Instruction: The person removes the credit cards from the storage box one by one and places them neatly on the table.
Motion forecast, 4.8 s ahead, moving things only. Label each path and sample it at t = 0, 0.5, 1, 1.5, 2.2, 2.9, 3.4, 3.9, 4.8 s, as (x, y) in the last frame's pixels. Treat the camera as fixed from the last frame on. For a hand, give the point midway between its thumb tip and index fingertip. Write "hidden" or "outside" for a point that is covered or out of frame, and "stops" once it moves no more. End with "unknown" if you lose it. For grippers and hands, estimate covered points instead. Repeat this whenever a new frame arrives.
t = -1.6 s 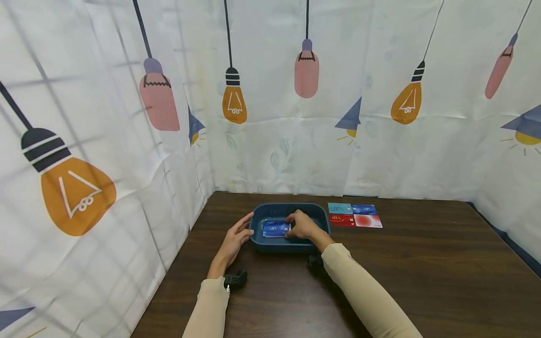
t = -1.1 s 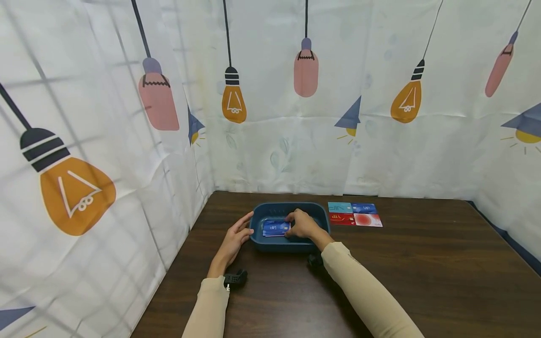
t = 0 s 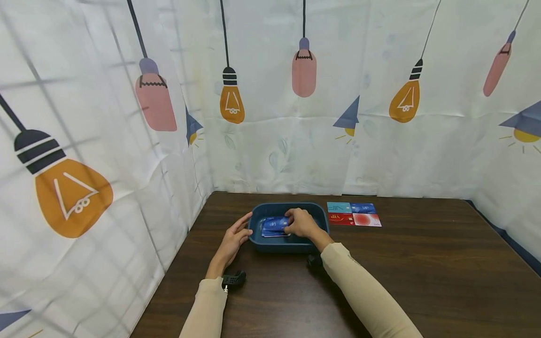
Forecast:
blue VIP card: (276, 224) (275, 221) (276, 218) (274, 216) (282, 214) (294, 213) (301, 212) (306, 213) (319, 215)
right hand: (276, 225) (276, 220) (275, 217) (274, 215) (283, 212) (296, 212) (304, 212) (309, 212) (324, 214)

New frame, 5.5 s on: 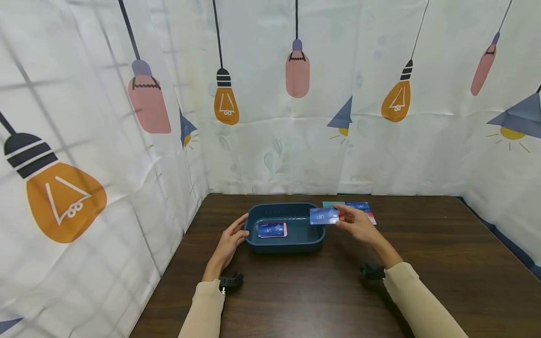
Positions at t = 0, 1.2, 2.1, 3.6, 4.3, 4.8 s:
blue VIP card: (325, 216) (341, 222) (341, 229) stops
right hand: (328, 216) (345, 222) (344, 229) (343, 232) stops

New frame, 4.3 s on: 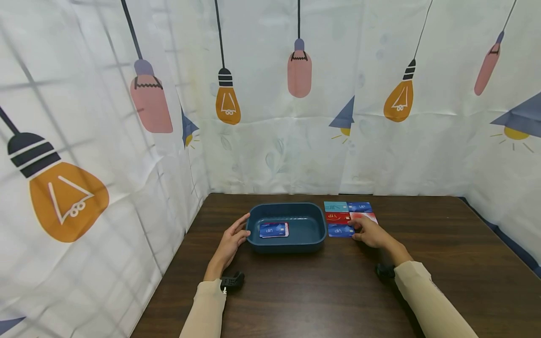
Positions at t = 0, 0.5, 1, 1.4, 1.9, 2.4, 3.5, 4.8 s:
right hand: (345, 233) (344, 233) (338, 217) (309, 210) (278, 217) (268, 221) (272, 232) (272, 227)

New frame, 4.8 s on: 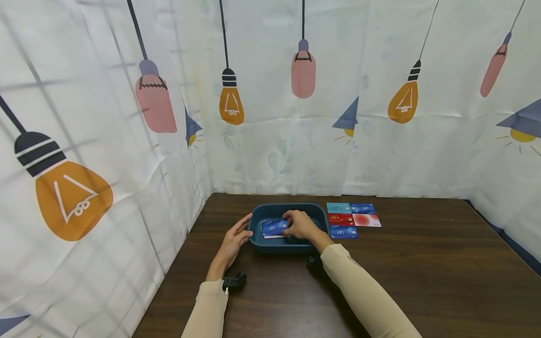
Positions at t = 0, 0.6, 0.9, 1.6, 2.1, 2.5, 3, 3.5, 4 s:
blue VIP card: (275, 227) (274, 224) (274, 222) (273, 221) (273, 219) (274, 217) (284, 213) (301, 216) (316, 220)
right hand: (274, 228) (273, 222) (273, 220) (272, 218) (272, 217) (273, 215) (285, 211) (302, 215) (319, 219)

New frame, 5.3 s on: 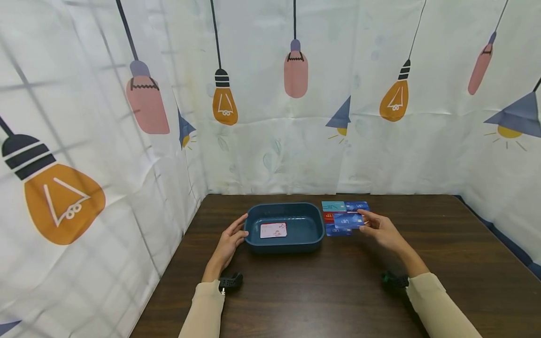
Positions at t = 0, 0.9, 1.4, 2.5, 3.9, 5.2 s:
blue VIP card: (349, 221) (365, 227) stops
right hand: (353, 221) (368, 225) (372, 228) (371, 230) (369, 232) (366, 226)

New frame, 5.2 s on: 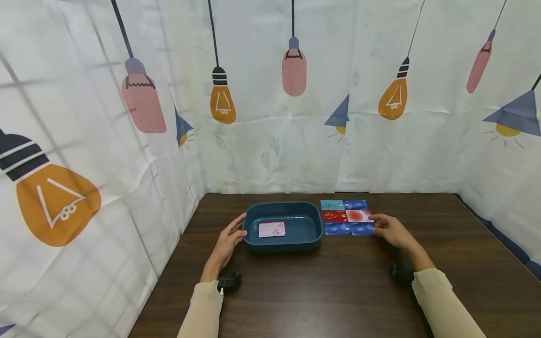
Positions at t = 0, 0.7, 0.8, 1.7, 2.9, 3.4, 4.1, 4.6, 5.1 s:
right hand: (365, 225) (311, 217) (298, 218) (265, 222) (270, 232) (270, 230) (270, 225) (270, 218) (270, 216)

